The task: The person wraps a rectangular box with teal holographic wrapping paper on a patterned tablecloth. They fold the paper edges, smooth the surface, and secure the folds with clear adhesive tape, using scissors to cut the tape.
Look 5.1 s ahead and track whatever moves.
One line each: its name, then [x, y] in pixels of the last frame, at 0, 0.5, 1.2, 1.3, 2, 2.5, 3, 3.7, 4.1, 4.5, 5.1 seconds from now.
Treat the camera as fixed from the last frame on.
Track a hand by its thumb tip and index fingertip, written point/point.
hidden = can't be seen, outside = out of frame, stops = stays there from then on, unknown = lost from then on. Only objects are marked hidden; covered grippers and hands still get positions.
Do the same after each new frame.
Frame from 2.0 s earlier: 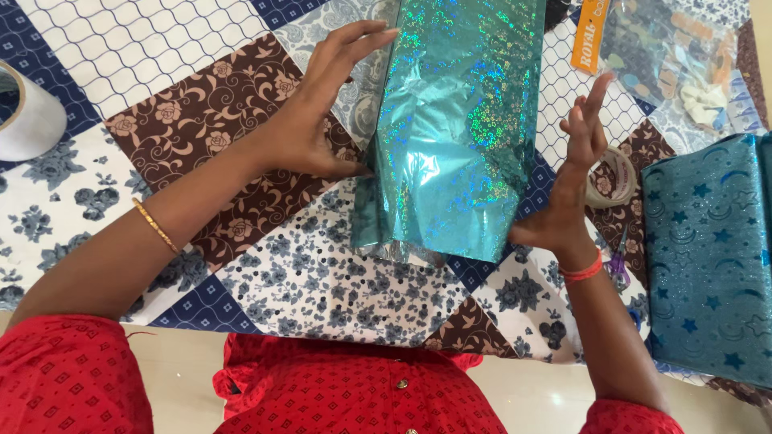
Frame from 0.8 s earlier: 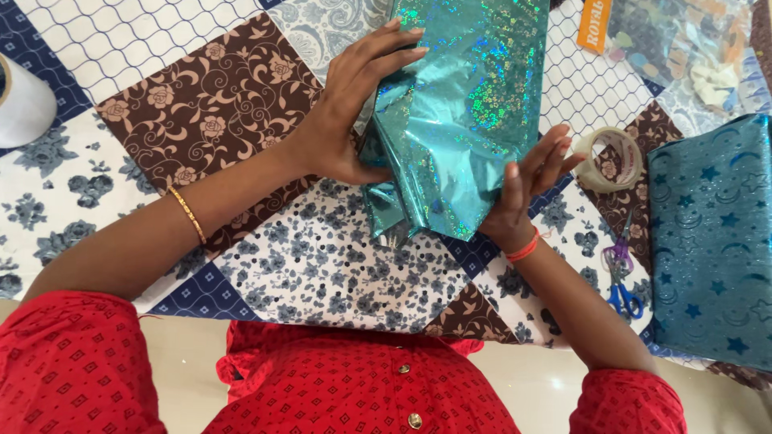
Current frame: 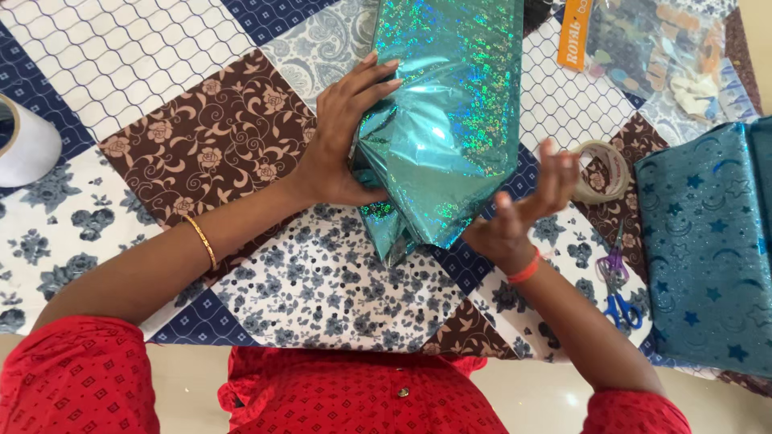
left hand: [402, 187]/[394, 85] [402, 198]/[418, 211] [385, 226]/[404, 221] [390, 229]/[403, 233] [356, 162]/[374, 82] [393, 186]/[380, 67] [395, 206]/[392, 81] [425, 185]/[373, 76] [421, 176]/[368, 77] [419, 178]/[371, 90] [426, 176]/[381, 86]
right hand: [449, 205]/[506, 184] [484, 222]/[495, 233] [476, 218]/[476, 211] [474, 221]/[470, 215] [513, 197]/[568, 154] [454, 189]/[531, 140] [450, 170]/[539, 130] [434, 174]/[543, 127] [425, 203]/[527, 145] [430, 187]/[519, 152] [431, 187]/[511, 162]

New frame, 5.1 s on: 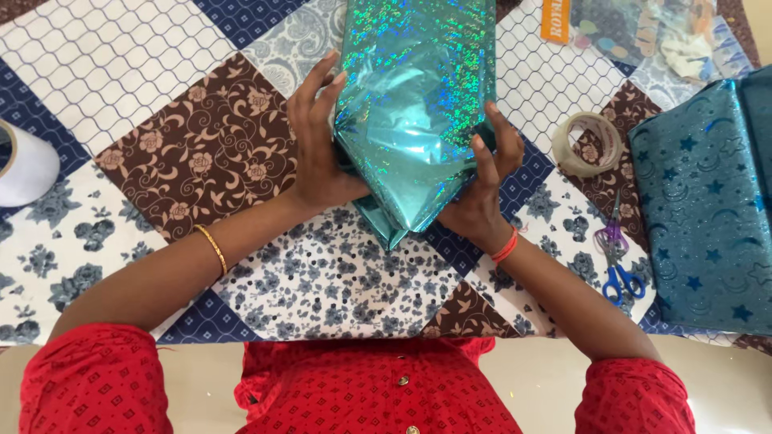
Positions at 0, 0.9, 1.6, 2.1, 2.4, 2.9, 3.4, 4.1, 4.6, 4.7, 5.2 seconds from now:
left hand: [401, 164]/[339, 79] [359, 175]/[383, 162] [350, 157]/[375, 169] [344, 155]/[371, 154] [355, 167]/[382, 175] [342, 171]/[357, 158] [330, 186]/[351, 178] [332, 191]/[346, 173] [329, 188]/[340, 174] [329, 187]/[338, 175] [387, 218]/[380, 170]
right hand: [408, 174]/[476, 139] [431, 174]/[459, 153] [452, 176]/[441, 162] [456, 175]/[445, 169] [452, 184]/[445, 175] [463, 181]/[446, 173] [466, 187]/[444, 176] [432, 223]/[419, 218] [431, 190]/[433, 194] [431, 191]/[432, 191] [429, 226]/[443, 198]

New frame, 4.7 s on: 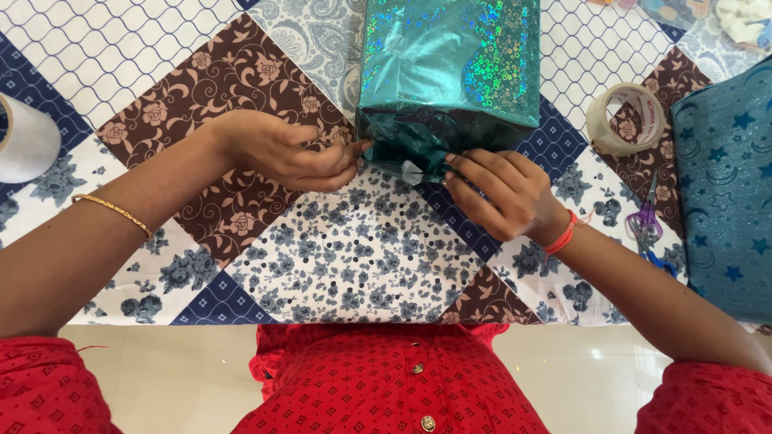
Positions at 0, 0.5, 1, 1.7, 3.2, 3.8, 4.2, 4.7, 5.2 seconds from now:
box in teal holographic wrapping paper: [450, 55] [455, 54] [453, 55] [459, 49] [451, 55] [463, 12] [462, 11] [462, 11] [457, 6]
left hand: [339, 161]/[349, 149] [401, 199]/[396, 146] [385, 192]/[401, 156] [387, 189]/[407, 179] [398, 181]/[418, 157] [411, 173]/[443, 129] [403, 169]/[440, 119] [404, 166]/[443, 108] [408, 180]/[437, 135]
right hand: [453, 172]/[454, 173] [447, 211]/[465, 181] [455, 196]/[462, 171] [452, 197]/[455, 152] [461, 199]/[474, 183] [463, 199]/[475, 167] [455, 178]/[471, 154] [458, 171]/[466, 162] [455, 157]/[473, 152]

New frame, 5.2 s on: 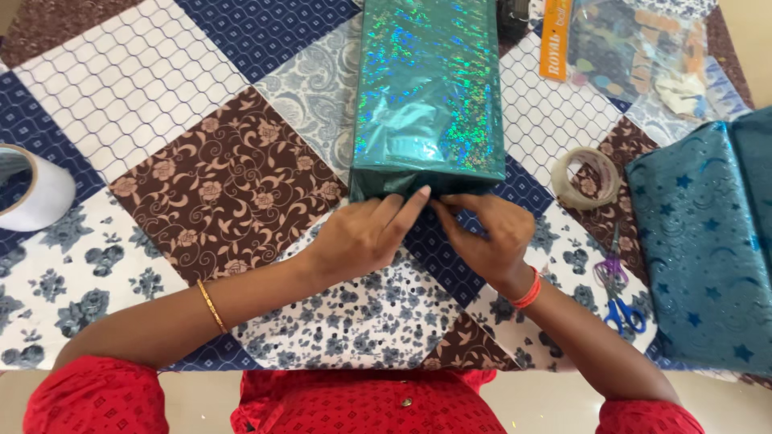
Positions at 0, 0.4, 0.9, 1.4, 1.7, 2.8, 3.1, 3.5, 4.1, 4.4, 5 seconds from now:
box in teal holographic wrapping paper: [429, 89] [432, 97] [433, 102] [432, 102] [430, 103] [431, 105] [432, 109] [430, 107] stops
left hand: [395, 225]/[418, 187] [410, 236]/[398, 180] [406, 272]/[404, 223] [375, 199]/[398, 197] [376, 201]/[406, 194] [375, 224]/[395, 206] [368, 226]/[384, 217] [374, 263]/[380, 218] [375, 227]/[385, 217] [382, 220]/[392, 217] [386, 234]/[372, 217]
right hand: [435, 204]/[449, 200] [440, 206]/[451, 196] [437, 224]/[447, 212] [436, 229]/[447, 219] [434, 231]/[446, 229] [434, 248]/[435, 217] [439, 238]/[438, 209] [438, 236]/[438, 217] [449, 220]/[453, 216] [450, 218]/[457, 211] [449, 216]/[461, 201]

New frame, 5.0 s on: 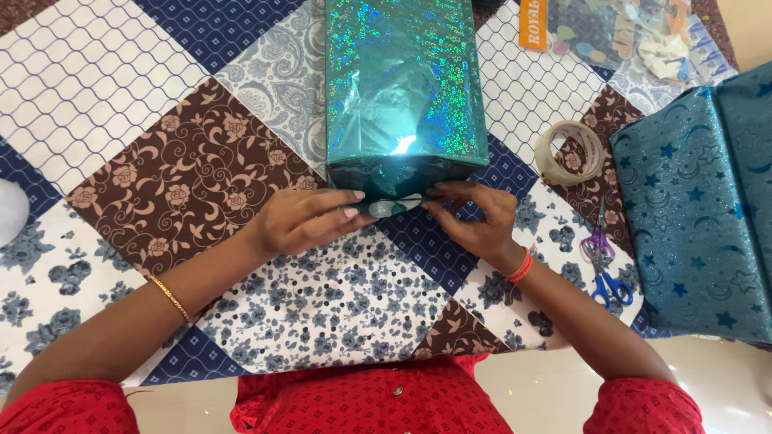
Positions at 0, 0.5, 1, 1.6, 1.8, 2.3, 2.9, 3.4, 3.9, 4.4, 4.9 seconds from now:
left hand: [365, 225]/[345, 211] [371, 230]/[338, 177] [370, 217]/[356, 186] [364, 196]/[354, 185] [363, 196]/[354, 185] [363, 193]/[353, 183] [360, 218]/[360, 208] [369, 211]/[378, 194] [371, 194]/[356, 196] [391, 208]/[405, 204] [381, 197]/[410, 205]
right hand: [430, 202]/[441, 186] [429, 199]/[442, 185] [428, 197]/[443, 185] [424, 200]/[439, 192] [420, 203]/[435, 195] [415, 189]/[446, 174] [414, 182]/[453, 177] [412, 181]/[452, 182] [421, 187]/[460, 189] [471, 185]/[538, 145] [449, 188]/[495, 163]

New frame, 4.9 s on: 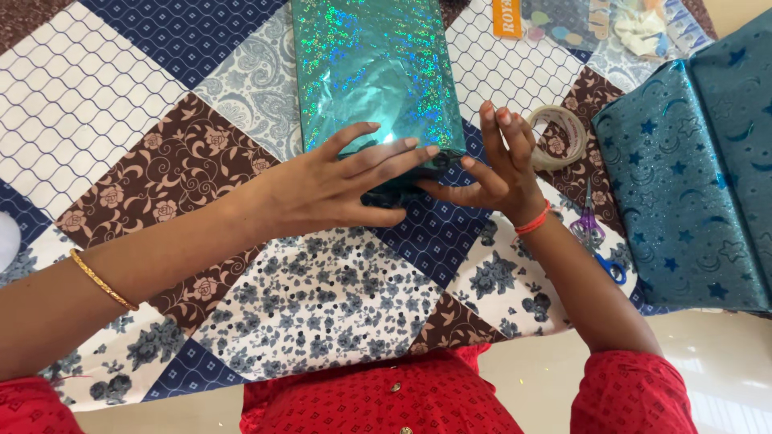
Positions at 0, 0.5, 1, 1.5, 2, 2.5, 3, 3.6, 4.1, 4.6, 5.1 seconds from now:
left hand: [356, 197]/[385, 202] [369, 186]/[399, 183] [358, 194]/[390, 184] [356, 193]/[388, 178] [360, 177]/[404, 179] [318, 220]/[396, 179] [340, 200]/[383, 172] [325, 196]/[342, 161] [318, 190]/[316, 183] [329, 196]/[316, 181] [325, 190]/[316, 183]
right hand: [427, 182]/[465, 152] [415, 187]/[505, 91] [415, 185]/[465, 118] [414, 184]/[441, 119] [416, 189]/[441, 122] [414, 198]/[455, 126] [371, 200]/[375, 185] [372, 228]/[372, 218] [391, 263]/[402, 214] [423, 180]/[424, 171] [400, 238]/[419, 179]

